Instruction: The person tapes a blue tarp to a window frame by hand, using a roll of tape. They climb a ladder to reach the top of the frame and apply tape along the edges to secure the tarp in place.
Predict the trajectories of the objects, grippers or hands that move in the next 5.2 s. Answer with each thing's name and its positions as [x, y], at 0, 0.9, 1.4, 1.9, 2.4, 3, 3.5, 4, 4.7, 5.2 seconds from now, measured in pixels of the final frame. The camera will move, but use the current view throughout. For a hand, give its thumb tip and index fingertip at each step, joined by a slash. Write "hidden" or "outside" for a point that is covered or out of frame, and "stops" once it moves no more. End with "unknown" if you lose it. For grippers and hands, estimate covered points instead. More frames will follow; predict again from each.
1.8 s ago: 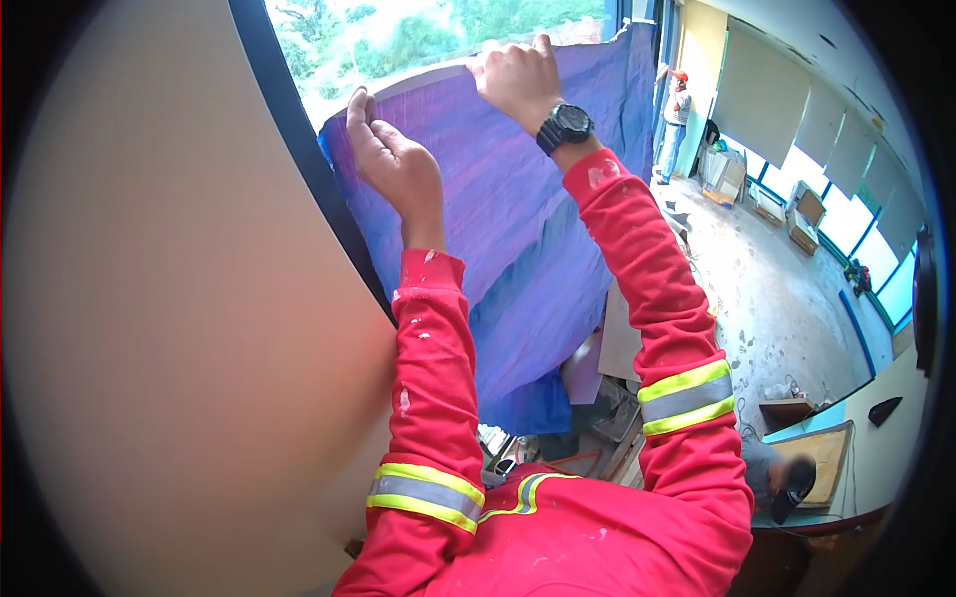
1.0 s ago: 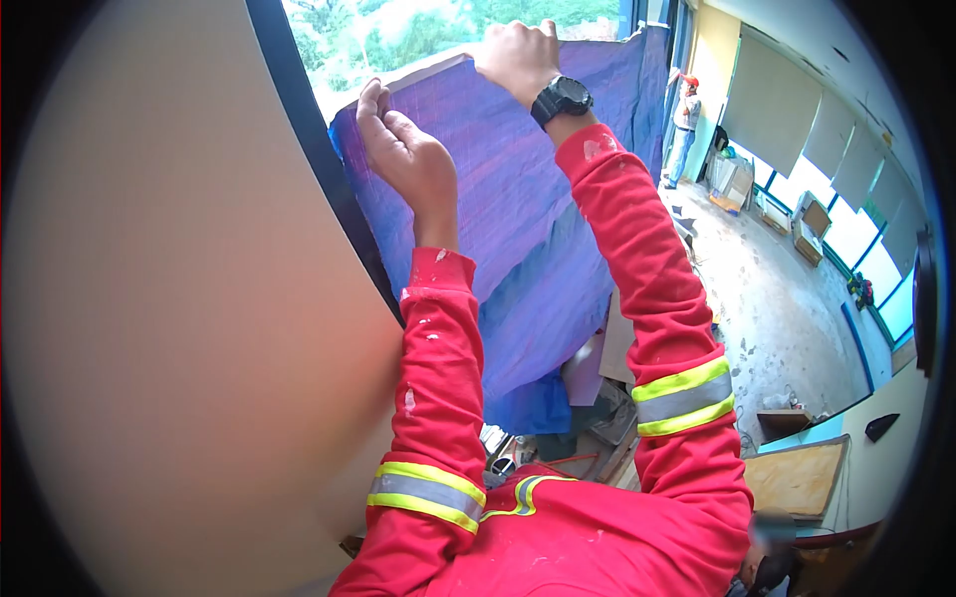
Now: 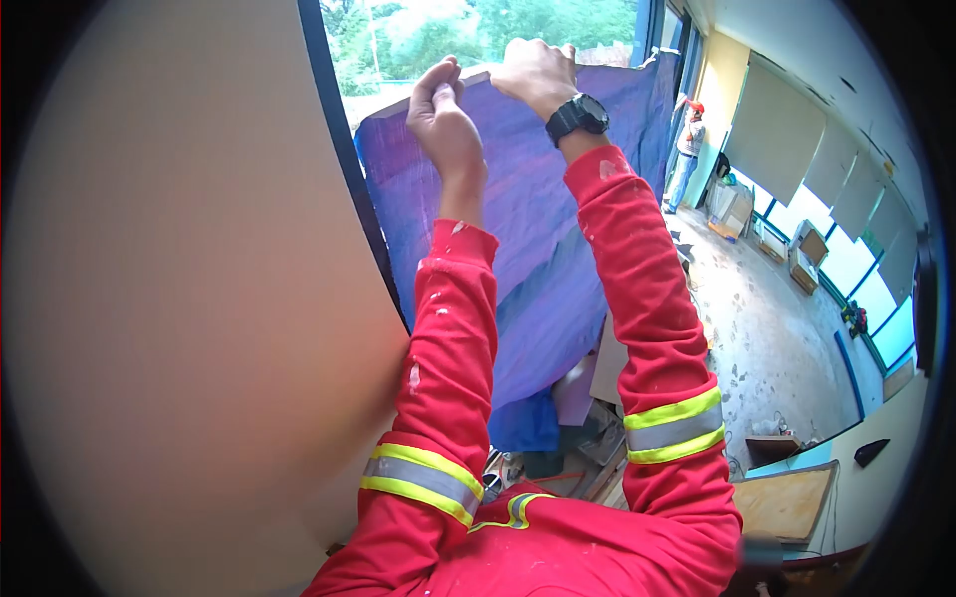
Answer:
white tape roll: hidden [498, 69] [506, 63] [703, 230] [590, 362] [499, 404] [497, 429] [502, 424] [484, 416] [448, 406]
blue-purple tarp: [530, 251] [533, 245] [523, 250] [528, 235] [469, 287] [469, 287] [469, 287] [469, 287] [469, 287] [447, 309]
left hand: [440, 84]/[449, 63] [481, 61]/[494, 48] [485, 60]/[496, 47] [495, 65]/[502, 53] [567, 145]/[574, 136] [487, 408]/[481, 396] [475, 418]/[470, 417] [474, 394]/[469, 395] [449, 361]/[434, 354] [425, 361]/[420, 353]
right hand: [506, 74]/[511, 68] [501, 65]/[518, 68] [526, 58]/[535, 68] [712, 221]/[704, 234] [601, 365]/[592, 358] [492, 436]/[492, 406] [491, 444]/[493, 424] [496, 455]/[502, 435] [477, 422]/[475, 403] [445, 414]/[447, 399]

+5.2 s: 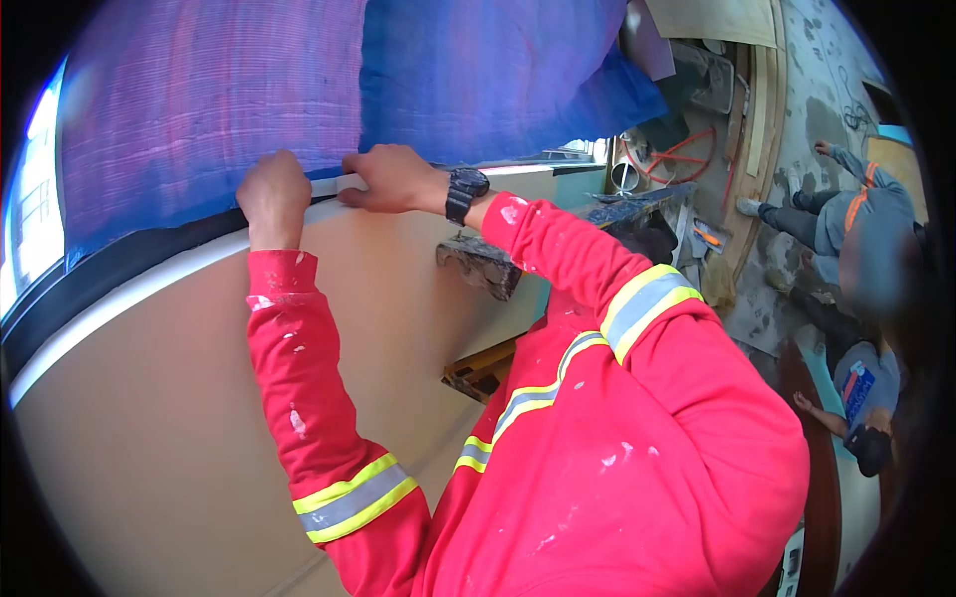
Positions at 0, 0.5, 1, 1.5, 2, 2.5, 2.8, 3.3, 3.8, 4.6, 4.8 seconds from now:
white tape roll: [351, 184] [341, 182] [340, 183] [342, 184] [359, 182] [352, 181] [352, 180] [355, 180] [351, 180] [461, 168] [446, 164]
left hand: [288, 177]/[285, 173] [287, 175]/[287, 173] [295, 172]/[286, 168] [300, 175]/[296, 160] [307, 172]/[304, 151] [308, 186]/[302, 147] [292, 186]/[298, 153] [304, 184]/[304, 152] [322, 175]/[316, 152] stops
right hand: [345, 196]/[353, 174] [337, 198]/[351, 178] [338, 199]/[353, 178] [343, 199]/[357, 179] [353, 197]/[367, 180] [350, 195]/[364, 179] [348, 194]/[361, 179] [350, 193]/[363, 178] [352, 196]/[370, 181] [453, 167]/[461, 163] [435, 164]/[451, 163]

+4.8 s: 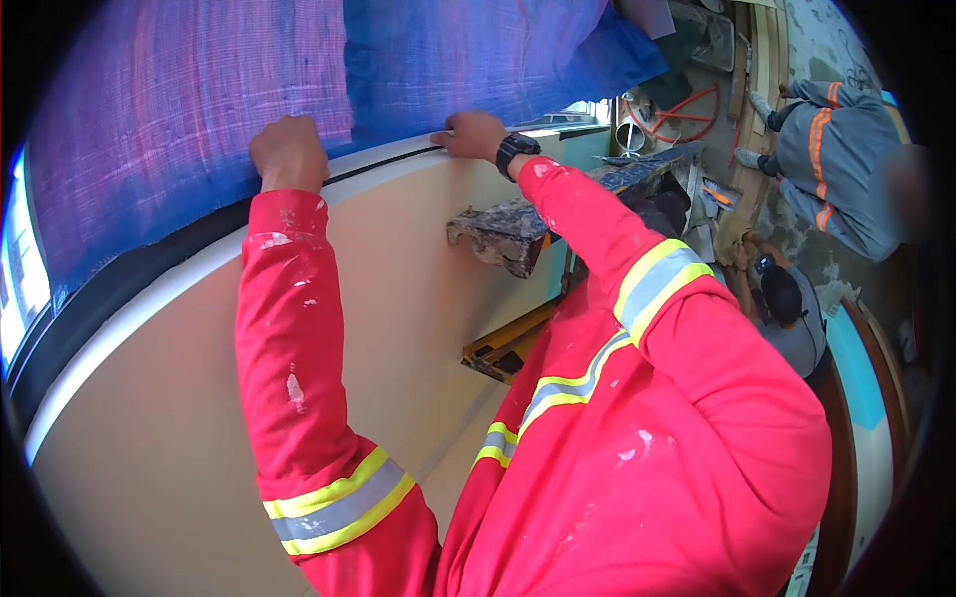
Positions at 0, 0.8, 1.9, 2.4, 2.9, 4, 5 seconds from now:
white tape roll: [445, 137] [429, 142] [429, 138] hidden hidden hidden [711, 195]
left hand: [311, 167]/[300, 142] [309, 149]/[307, 141] [310, 147]/[307, 141] [374, 111]/[379, 108] [356, 147]/[337, 155] [404, 140]/[399, 133] [449, 121]/[452, 117]
right hand: [434, 138]/[450, 135] [428, 138]/[439, 135] [423, 137]/[440, 134] [420, 140]/[438, 134] [433, 136]/[444, 131] [437, 136]/[445, 129] [703, 187]/[711, 191]

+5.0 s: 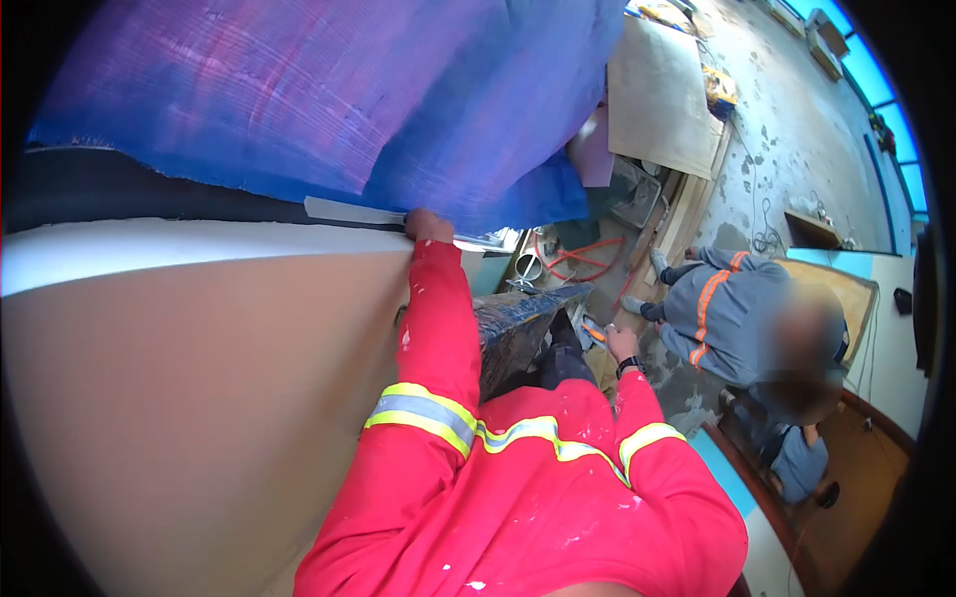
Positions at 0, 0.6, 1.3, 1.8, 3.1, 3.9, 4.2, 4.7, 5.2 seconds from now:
white tape roll: [611, 331] [620, 387] [504, 296] [486, 301] [485, 306] [534, 297] [601, 274] [716, 330] [684, 292]
left hand: [418, 207]/[420, 205] [449, 385]/[429, 371] [479, 374]/[467, 371] [477, 374]/[469, 372] [479, 377]/[469, 380] [483, 382]/[471, 380] [472, 384]/[458, 383] [537, 388]/[532, 397] [605, 326]/[600, 324]
right hand: [607, 324]/[611, 329] [617, 378]/[614, 387] [493, 316]/[506, 298] [480, 323]/[485, 308] [489, 333]/[486, 305] [528, 316]/[529, 297] [595, 288]/[599, 278] [708, 325]/[711, 326] [679, 296]/[682, 294]

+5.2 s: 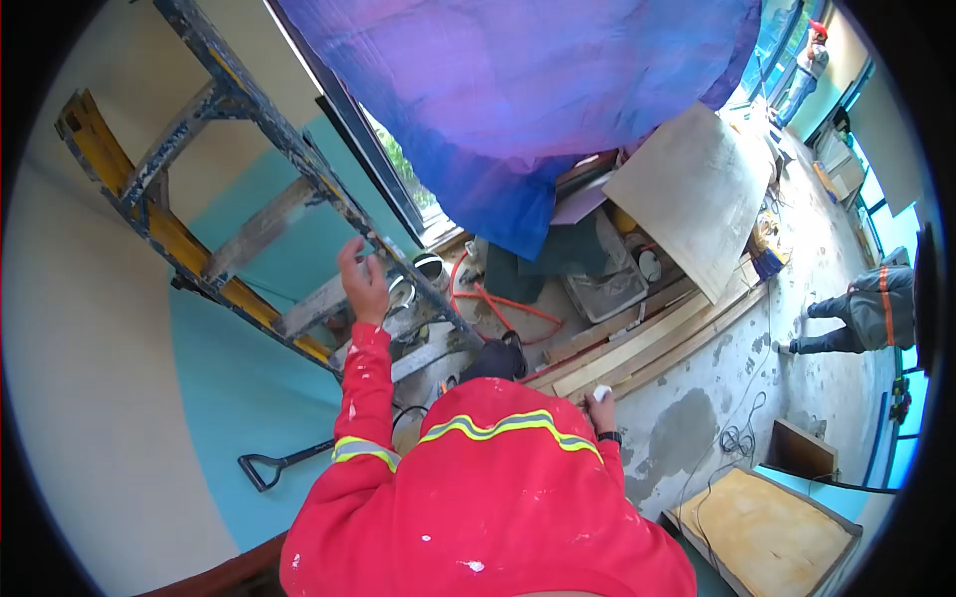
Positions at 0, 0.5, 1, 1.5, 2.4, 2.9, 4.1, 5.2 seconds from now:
white tape roll: [600, 394] [602, 341] [542, 221] [537, 201] [487, 198] [478, 205] [481, 201] [470, 196]
blue-purple tarp: [515, 75] [515, 75] [515, 75] [500, 139] [456, 97] [469, 51] [463, 99] [475, 128]
left hand: [371, 258]/[360, 240] [433, 259]/[421, 245] [451, 234]/[437, 239] [440, 200]/[446, 204] [422, 204]/[416, 210] [426, 211]/[422, 216] [423, 209]/[420, 215] [427, 194]/[414, 188]
right hand: [587, 393]/[595, 395] [588, 342]/[596, 340] [528, 226]/[534, 225] [524, 201]/[533, 199] [481, 210]/[483, 200] [473, 217]/[473, 209] [478, 213]/[476, 204] [465, 208]/[467, 199]

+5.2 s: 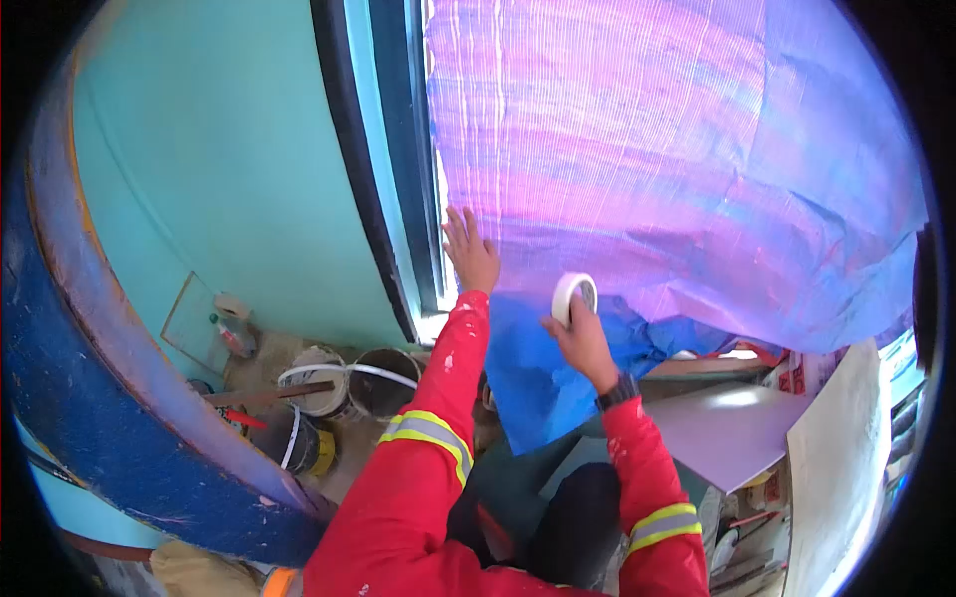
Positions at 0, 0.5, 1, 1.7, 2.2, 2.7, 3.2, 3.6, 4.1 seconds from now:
white tape roll: [574, 300] [482, 258] [469, 279] [472, 285] [466, 282] [439, 268] [433, 231] [427, 127] [424, 133]
blue-purple tarp: [665, 157] [651, 202] [651, 202] [651, 202] [651, 202] [651, 202] [651, 202] [610, 120] [625, 100]
left hand: [485, 239]/[465, 208] [445, 231]/[456, 228] [454, 265]/[455, 256] [419, 243]/[418, 237] [436, 209]/[437, 202] [436, 210]/[433, 204] [425, 149]/[420, 144] [436, 30]/[429, 25] [421, 29]/[418, 24]
right hand: [543, 319]/[561, 302] [459, 274]/[471, 257] [453, 293]/[458, 277] [454, 306]/[466, 289] [456, 271]/[458, 280] [434, 255]/[438, 271] [433, 218]/[429, 232] [432, 105]/[421, 128] [422, 112]/[414, 126]

